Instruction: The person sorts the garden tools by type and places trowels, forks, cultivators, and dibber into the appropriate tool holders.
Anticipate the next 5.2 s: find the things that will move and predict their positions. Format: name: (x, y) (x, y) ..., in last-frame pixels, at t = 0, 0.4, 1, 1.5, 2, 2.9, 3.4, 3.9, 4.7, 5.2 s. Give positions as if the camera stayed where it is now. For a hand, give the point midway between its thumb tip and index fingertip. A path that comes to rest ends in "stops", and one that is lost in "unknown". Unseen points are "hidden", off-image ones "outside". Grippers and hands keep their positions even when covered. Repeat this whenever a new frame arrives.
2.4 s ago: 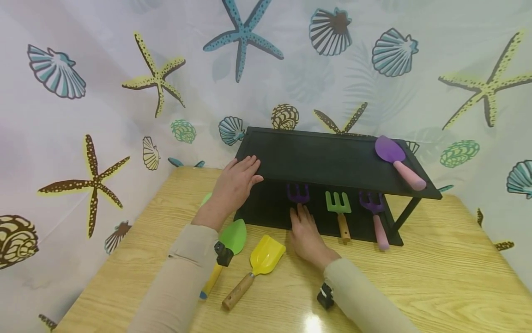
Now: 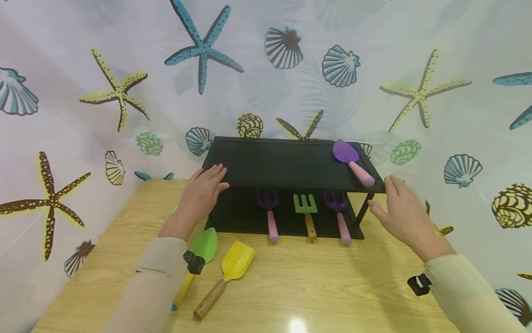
yellow shovel with wooden handle: (228, 276) (228, 276) (228, 276) (228, 276) (228, 276) (228, 274) (230, 275) (242, 253) (269, 220) (276, 196)
left hand: (231, 177) (231, 177) (228, 176) (217, 216) (226, 271) (233, 293) (231, 288) (237, 265) (256, 235) (264, 212)
right hand: (374, 188) (361, 180) (353, 177) (352, 177) (356, 179) (360, 180) unknown

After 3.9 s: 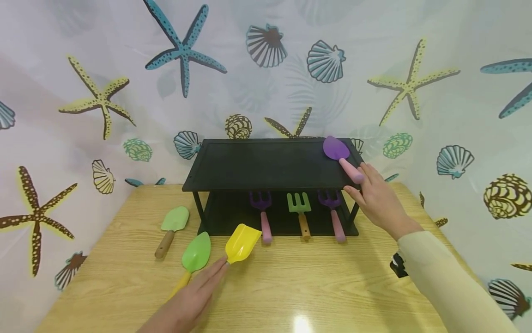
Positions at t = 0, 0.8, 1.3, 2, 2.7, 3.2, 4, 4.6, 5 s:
yellow shovel with wooden handle: (232, 258) (256, 224) (263, 199) (277, 170) (290, 158) stops
left hand: (226, 271) (242, 240) (251, 215) (272, 186) (290, 171) (293, 168) (300, 165) (284, 163) (257, 174)

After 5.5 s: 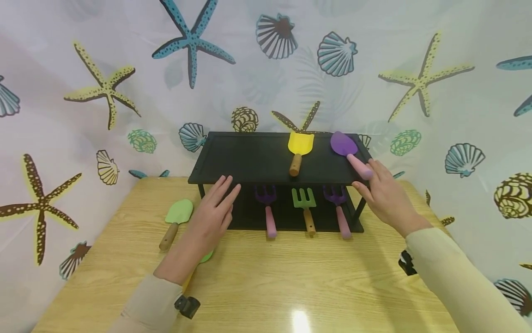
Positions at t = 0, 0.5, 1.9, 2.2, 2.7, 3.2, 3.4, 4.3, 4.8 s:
green trowel with yellow and blue handle: (201, 261) (201, 261) (195, 265) (195, 265) (192, 266) (198, 257) (202, 252) (230, 222) (238, 208)
left hand: (239, 194) (218, 218) (197, 282) (195, 280) (190, 275) (192, 270) (195, 266) (215, 242) (223, 229)

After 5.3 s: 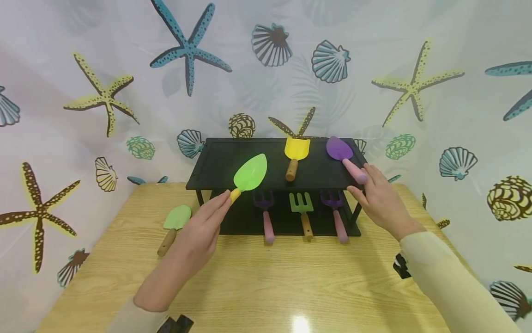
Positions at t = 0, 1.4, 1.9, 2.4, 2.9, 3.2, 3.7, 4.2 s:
green trowel with yellow and blue handle: (239, 190) (249, 163) stops
left hand: (229, 207) (251, 171) (256, 172) (252, 175) (235, 189) (215, 201) (183, 218) (171, 238)

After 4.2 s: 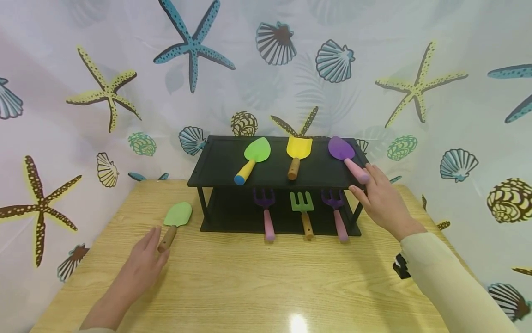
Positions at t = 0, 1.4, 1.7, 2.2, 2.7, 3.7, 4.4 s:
pale green trowel with wooden handle: (174, 226) (175, 225) (175, 224) (170, 225) (155, 211) (184, 166) (208, 159)
left hand: (172, 235) (182, 233) (182, 229) (177, 228) (162, 215) (187, 175) (211, 167)

